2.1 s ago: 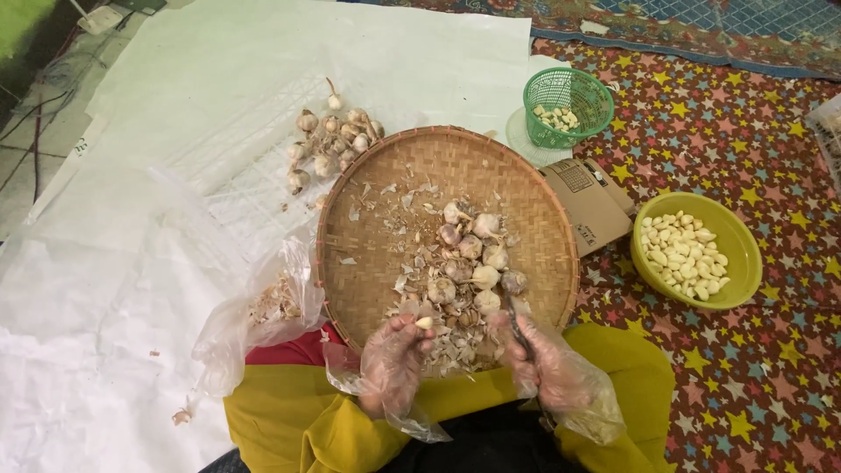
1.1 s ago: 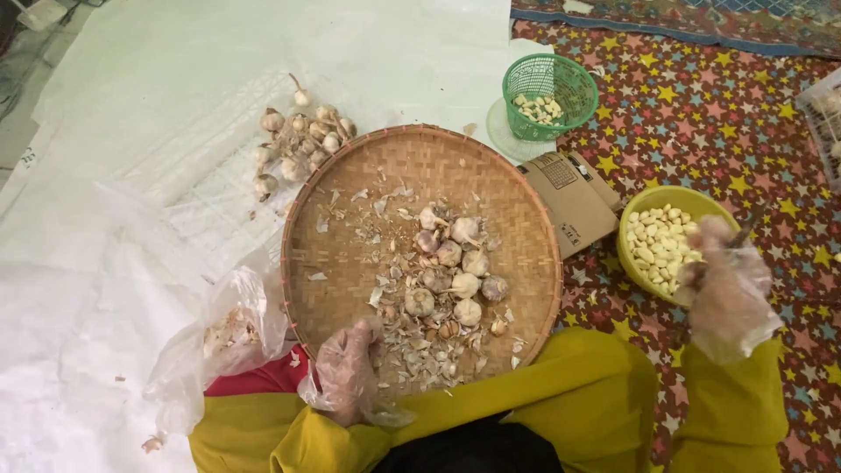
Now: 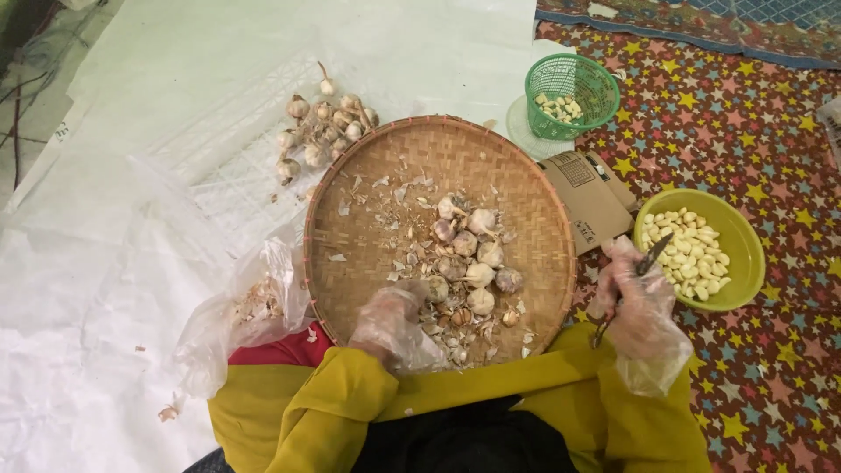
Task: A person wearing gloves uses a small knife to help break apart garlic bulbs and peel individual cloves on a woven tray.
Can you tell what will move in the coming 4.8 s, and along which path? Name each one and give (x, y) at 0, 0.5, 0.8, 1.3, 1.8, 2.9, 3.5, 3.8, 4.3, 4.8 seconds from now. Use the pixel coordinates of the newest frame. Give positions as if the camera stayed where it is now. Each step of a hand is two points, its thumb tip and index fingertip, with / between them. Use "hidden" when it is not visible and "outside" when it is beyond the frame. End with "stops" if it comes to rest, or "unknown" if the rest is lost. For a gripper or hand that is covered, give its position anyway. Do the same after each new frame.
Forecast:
small knife: (639, 273) (555, 292) (486, 336) (451, 341) (456, 347) (477, 344) (477, 345) (453, 366) (469, 355) (471, 354)
garlic clove: hidden (418, 305) (427, 313) (434, 322) hidden (451, 336) (438, 335) (440, 342) (443, 337) (438, 343)
left hand: (343, 346)/(354, 339) (407, 315)/(412, 299) (420, 327)/(421, 310) (430, 339)/(432, 318) (433, 337)/(440, 323) (435, 347)/(441, 327) (433, 347)/(435, 326) (437, 367)/(433, 332) (444, 354)/(439, 334) (442, 353)/(441, 340)
right hand: (605, 247)/(602, 260) (557, 291)/(525, 283) (499, 344)/(482, 313) (463, 360)/(452, 308) (458, 370)/(443, 328) (477, 352)/(467, 311) (485, 362)/(469, 316) (464, 386)/(446, 338) (475, 369)/(458, 333) (477, 364)/(457, 326)

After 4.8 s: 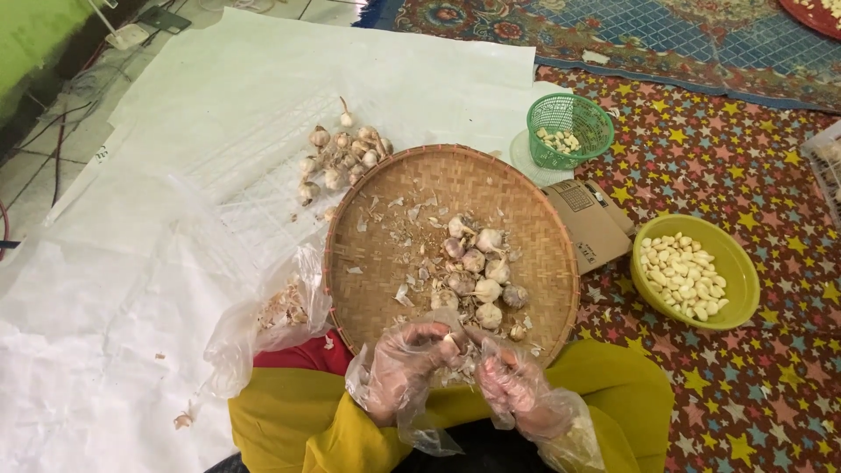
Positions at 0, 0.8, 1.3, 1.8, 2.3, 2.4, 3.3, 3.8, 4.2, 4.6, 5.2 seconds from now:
small knife: (480, 357) (497, 343) (561, 334) (561, 345) (658, 279) (596, 297) (587, 311) (497, 341) (482, 341) (533, 319) (503, 332)
garlic clove: (451, 342) (452, 339) (439, 326) hidden hidden hidden hidden hidden hidden hidden hidden
garlic clove: hidden hidden hidden hidden hidden hidden (431, 308) (460, 317) (462, 329) (511, 318) (469, 342)
left hand: (454, 351)/(453, 340) (450, 350)/(451, 331) (439, 340)/(436, 327) (481, 358)/(479, 351) (476, 365)/(480, 362) (481, 354)/(485, 350) (426, 312)/(430, 300) (444, 320)/(447, 306) (458, 345)/(462, 319) (430, 311)/(422, 300) (484, 360)/(492, 343)
right hand: (486, 367)/(467, 331) (495, 357)/(481, 316) (562, 329)/(532, 304) (552, 319)/(558, 289) (633, 279)/(633, 271) (575, 285)/(577, 278) (566, 306)/(565, 291) (464, 343)/(468, 326) (462, 352)/(460, 334) (517, 321)/(508, 318) (480, 346)/(474, 339)

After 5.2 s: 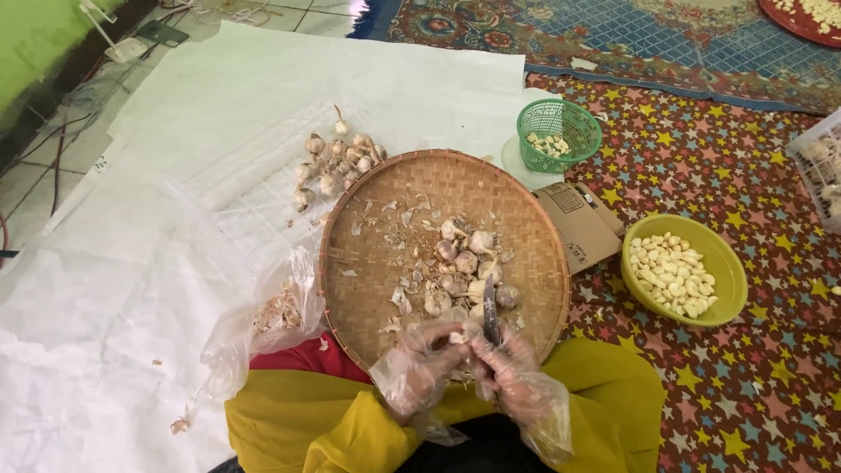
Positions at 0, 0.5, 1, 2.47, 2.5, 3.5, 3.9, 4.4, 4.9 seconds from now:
small knife: (491, 328) (468, 360) (466, 364) (468, 345) (471, 344) (465, 368) (461, 355) (466, 361) (472, 351)
garlic clove: (457, 338) (443, 336) hidden (457, 356) (457, 357) (439, 348) (440, 339) (436, 348) (439, 348)
left hand: (471, 354)/(479, 337) (446, 354)/(443, 333) (440, 375)/(450, 345) (459, 377)/(460, 360) (458, 376)/(460, 357) (433, 372)/(430, 337) (439, 361)/(434, 336) (443, 365)/(436, 338) (435, 356)/(431, 336)
right hand: (469, 343)/(463, 336) (465, 369)/(455, 327) (464, 382)/(455, 343) (467, 363)/(456, 340) (470, 360)/(461, 338) (461, 387)/(448, 342) (464, 376)/(449, 345) (467, 377)/(451, 354) (473, 370)/(463, 332)

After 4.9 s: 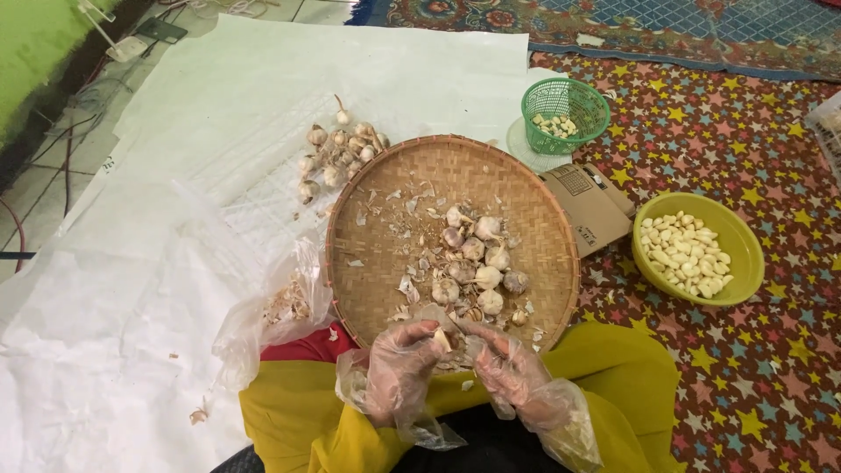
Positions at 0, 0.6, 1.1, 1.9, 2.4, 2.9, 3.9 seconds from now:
small knife: (476, 342) (462, 343) (483, 328) (535, 337) (723, 278) (500, 319) (481, 329)
garlic clove: (442, 340) (444, 342) (446, 348) (519, 339) hidden hidden hidden
left hand: (437, 348)/(433, 328) (441, 355)/(432, 336) (445, 352)/(440, 334) (475, 361)/(481, 355) (439, 347)/(437, 344) (478, 434)/(497, 410) (451, 397)/(456, 369)
right hand: (476, 361)/(466, 322) (468, 363)/(452, 331) (485, 343)/(473, 312) (522, 317)/(505, 318) (692, 258)/(675, 257) (510, 346)/(486, 335) (477, 341)/(474, 347)

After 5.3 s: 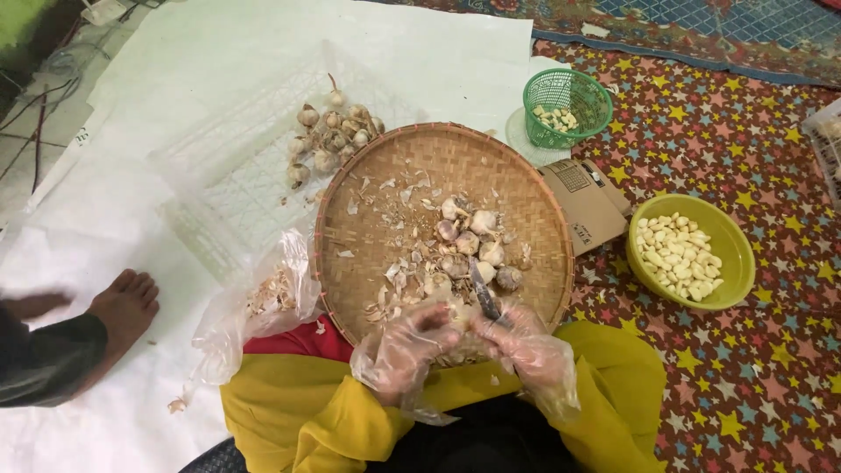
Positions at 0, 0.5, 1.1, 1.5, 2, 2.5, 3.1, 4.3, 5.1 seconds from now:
small knife: (490, 307) (486, 326) (451, 341) (472, 337) (474, 333) (472, 334) (456, 355) (484, 332) (484, 345)
garlic clove: (456, 319) (450, 327) (447, 328) (455, 330) (462, 335) (460, 345) (444, 326) (446, 335) (461, 338)
left hand: (438, 337)/(448, 307) (438, 328)/(443, 312) (443, 344)/(442, 323) (455, 350)/(446, 332) (457, 352)/(455, 338) (448, 358)/(448, 345) (432, 334)/(436, 318) (438, 340)/(432, 313) (455, 345)/(469, 352)
right hand: (469, 320)/(467, 326) (471, 346)/(453, 304) (453, 355)/(441, 317) (477, 347)/(465, 321) (483, 335)/(468, 326) (489, 339)/(474, 363) (464, 369)/(454, 324) (488, 337)/(474, 307) (470, 330)/(460, 345)

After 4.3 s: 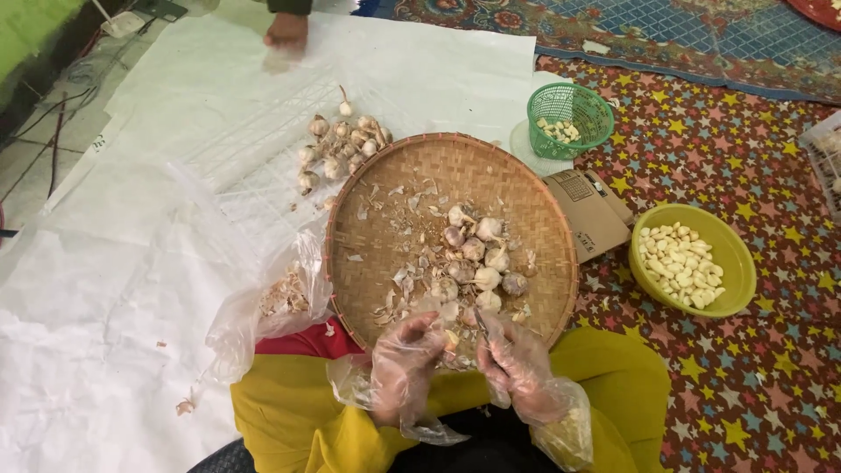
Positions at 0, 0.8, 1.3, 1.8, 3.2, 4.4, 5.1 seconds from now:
small knife: (486, 336) (486, 349) (486, 354) (484, 348) (482, 338) (503, 335) (482, 363)
garlic clove: (449, 339) (464, 342) (461, 347) hidden hidden (472, 346) (447, 341)
left hand: (441, 344)/(435, 317) (459, 348)/(471, 354) (445, 363)/(453, 351) (463, 363)/(468, 362) (456, 352)/(459, 351) (464, 359)/(465, 352) (440, 344)/(451, 328)
right hand: (490, 341)/(477, 312) (472, 334)/(462, 349) (469, 345)/(472, 369) (464, 381)/(464, 362) (464, 352)/(459, 349) (479, 348)/(478, 352) (475, 378)/(456, 346)

